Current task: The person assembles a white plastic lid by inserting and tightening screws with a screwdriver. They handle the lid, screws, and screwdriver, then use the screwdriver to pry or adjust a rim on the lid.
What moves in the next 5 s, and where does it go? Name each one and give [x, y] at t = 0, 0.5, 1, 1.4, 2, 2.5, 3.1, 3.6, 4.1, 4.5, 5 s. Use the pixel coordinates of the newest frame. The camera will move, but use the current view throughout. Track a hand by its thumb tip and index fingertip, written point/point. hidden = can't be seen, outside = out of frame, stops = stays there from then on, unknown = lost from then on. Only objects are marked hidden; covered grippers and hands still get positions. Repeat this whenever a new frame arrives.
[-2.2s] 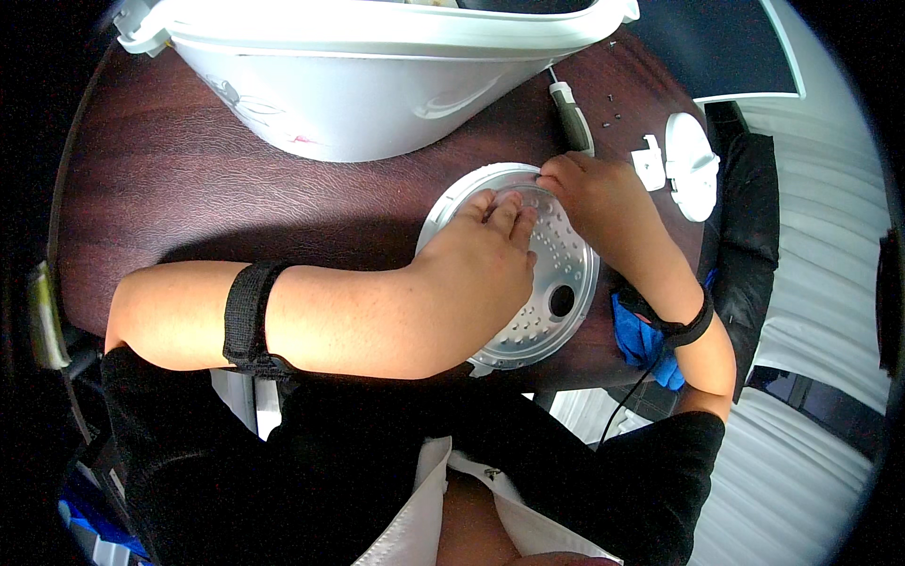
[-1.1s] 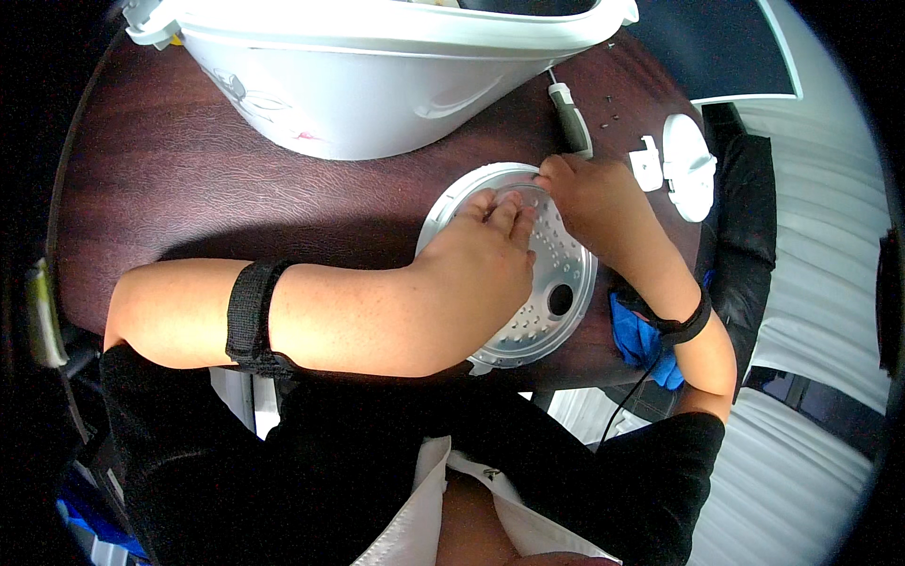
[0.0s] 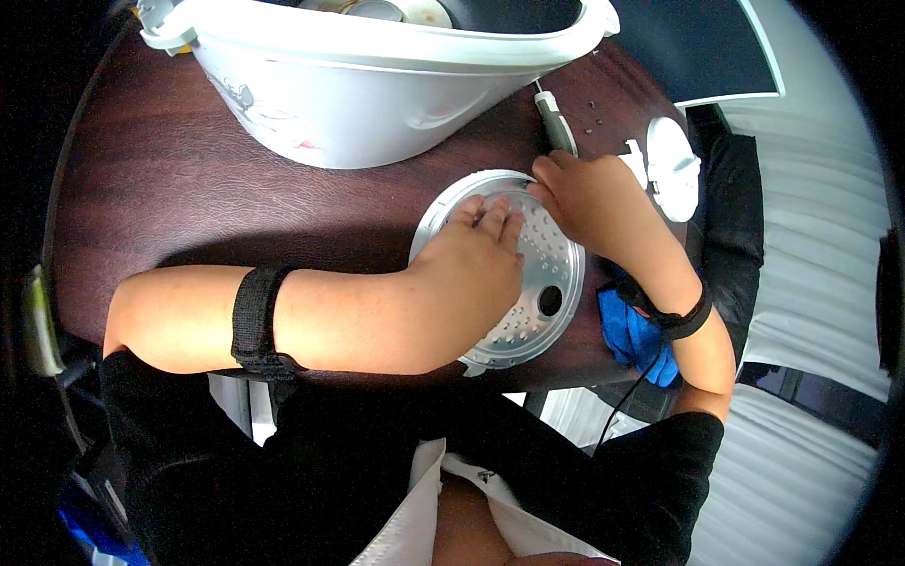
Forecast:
right hand: [539, 185]/[547, 177] [538, 191]/[539, 181] [540, 189]/[537, 177] [541, 190]/[536, 176] [544, 190]/[536, 176] [549, 181]/[545, 171] [545, 187]/[544, 178] [536, 185]/[539, 177] [540, 169]/[553, 173] [543, 190]/[533, 175] [521, 198]/[533, 191]

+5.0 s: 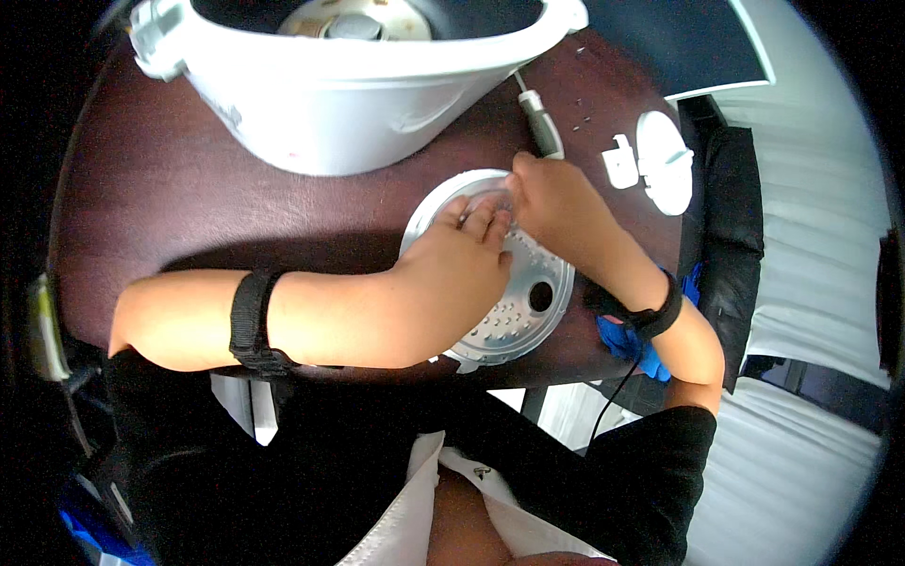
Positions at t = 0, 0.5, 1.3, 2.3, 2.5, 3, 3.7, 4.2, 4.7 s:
round white lid with dimpled metal plate: [486, 267] [486, 267] [486, 267] [486, 267] [486, 267] [486, 267] [486, 267] [489, 265] [512, 265]
small dark screw: [505, 181] [522, 185] hidden [553, 194] [553, 194] [553, 194] [553, 194] [516, 180] [570, 184]
small dark screw: hidden hidden hidden hidden hidden [504, 280] [489, 234] [545, 271] [548, 283]
right hand: [511, 199]/[523, 192] [527, 187]/[544, 181] [508, 183]/[522, 192] [574, 133]/[585, 132] [577, 129]/[589, 132] [515, 282]/[506, 298] [498, 244]/[493, 251] [550, 279]/[544, 283] [553, 291]/[548, 292]

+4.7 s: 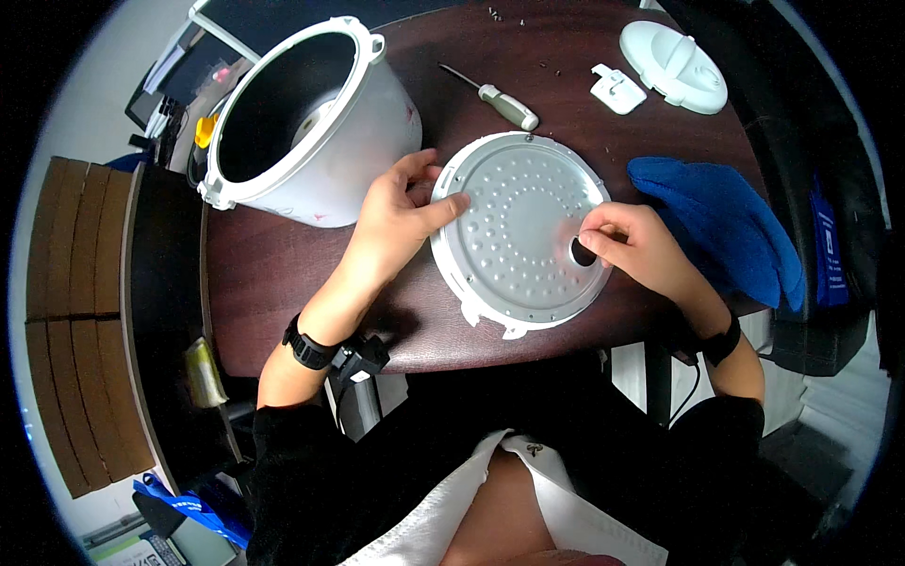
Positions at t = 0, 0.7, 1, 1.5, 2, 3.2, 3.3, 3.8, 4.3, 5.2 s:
round white lid with dimpled metal plate: [522, 231] [484, 112] [478, 113] [480, 111] [488, 108] [494, 102] [494, 103] [500, 103] [513, 106] [519, 107]
small dark screw: [575, 235] [497, 88] [483, 87] [492, 87] [499, 85] hidden hidden [510, 85] [522, 88] [526, 90]
left hand: [465, 199]/[439, 155] [486, 102]/[472, 38] [472, 93]/[461, 37] [473, 101]/[467, 38] [481, 99]/[474, 34] [492, 105]/[494, 71] [490, 105]/[492, 70] [495, 112]/[480, 31] [503, 119]/[485, 18] [504, 122]/[503, 40]
right hand: [582, 240]/[582, 244] [505, 98]/[502, 97] [492, 93]/[490, 88] [494, 92]/[496, 84] [502, 91]/[507, 79] [509, 84]/[523, 85] [508, 87]/[520, 81] [511, 94]/[519, 84] [524, 98]/[535, 89] [527, 103]/[542, 98]

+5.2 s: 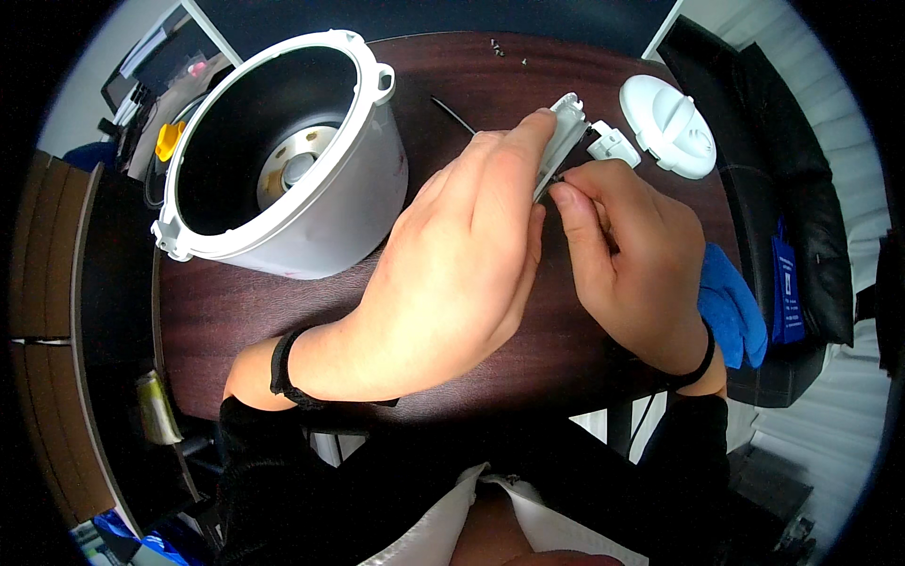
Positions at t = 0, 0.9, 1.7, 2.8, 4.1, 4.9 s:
small dark screw: [556, 178] [553, 181] [553, 180] [555, 189] [540, 190] [542, 185]
left hand: [524, 213]/[549, 118] [517, 216]/[547, 122] [523, 214]/[549, 116] [518, 219]/[551, 121] [501, 231]/[535, 130] [509, 219]/[530, 117]
right hand: [553, 195]/[572, 192] [552, 197]/[566, 187] [554, 203]/[561, 175] [550, 207]/[567, 188] [550, 202]/[548, 240] [559, 176]/[562, 192]

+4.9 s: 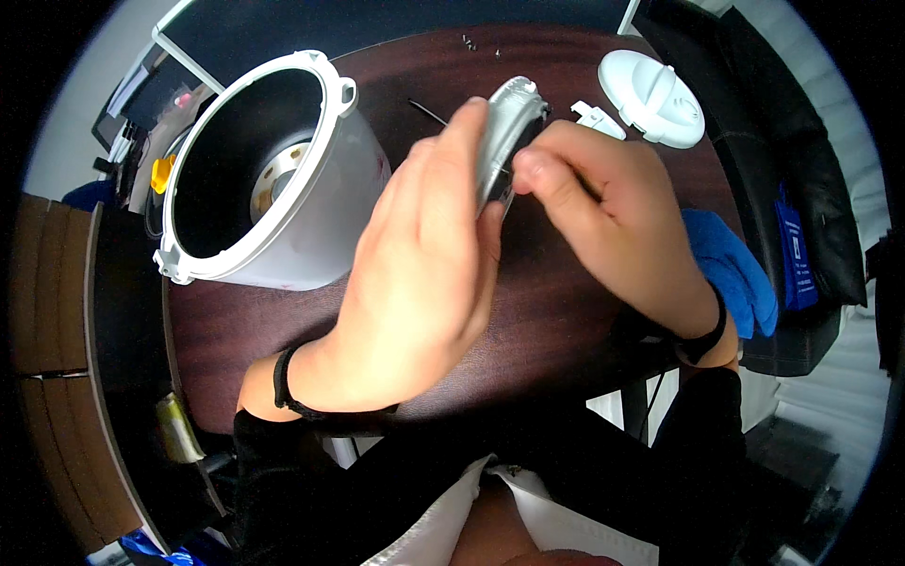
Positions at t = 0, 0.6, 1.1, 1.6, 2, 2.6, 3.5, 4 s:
round white lid with dimpled metal plate: [488, 175] [422, 190] [413, 182] [416, 172] [424, 168] [452, 155] [417, 179] [430, 179]
small dark screw: [506, 170] [421, 137] [437, 134] [438, 132] hidden hidden hidden hidden
small dark screw: hidden hidden hidden hidden [530, 45] [517, 36] [459, 161] [471, 154]
left hand: [481, 208]/[483, 106] [407, 172]/[399, 80] [419, 177]/[383, 102] [420, 171]/[384, 119] [414, 178]/[391, 121] [417, 201]/[377, 175] [426, 198]/[425, 111] [439, 192]/[436, 100]
right hand: [522, 159]/[532, 175] [560, 115]/[569, 118] [537, 115]/[548, 113] [531, 108]/[540, 103] [531, 50]/[532, 62] [521, 38]/[508, 50] [464, 177]/[482, 158] [472, 180]/[493, 165]

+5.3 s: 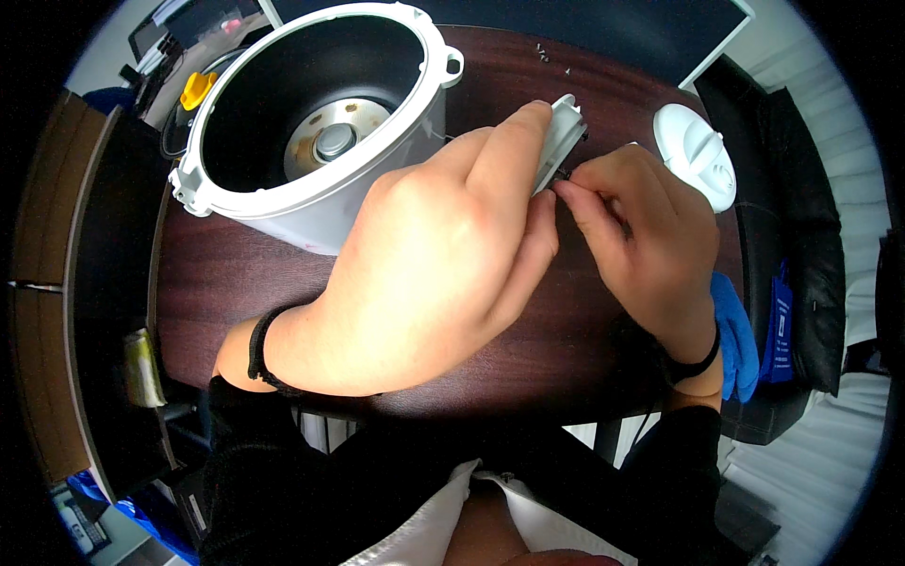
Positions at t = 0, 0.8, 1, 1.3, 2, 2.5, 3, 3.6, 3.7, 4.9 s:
small dark screw: [561, 175] [564, 176] [562, 179] [564, 179] [570, 177] [567, 184] [563, 180] [566, 184] [568, 183] [550, 155]
left hand: [525, 207]/[548, 114] [528, 206]/[551, 114] [526, 209]/[555, 118] [525, 212]/[555, 120] [530, 210]/[555, 118] [531, 218]/[564, 124] [525, 210]/[554, 118] [533, 217]/[565, 122] [532, 218]/[564, 122] [519, 182]/[529, 105]
right hand: [559, 195]/[580, 186] [555, 193]/[576, 168] [555, 198]/[577, 178] [554, 197]/[577, 178] [552, 195]/[575, 179] [553, 203]/[571, 192] [555, 196]/[575, 184] [559, 194]/[573, 195] [558, 195]/[576, 190] [630, 130]/[637, 140]

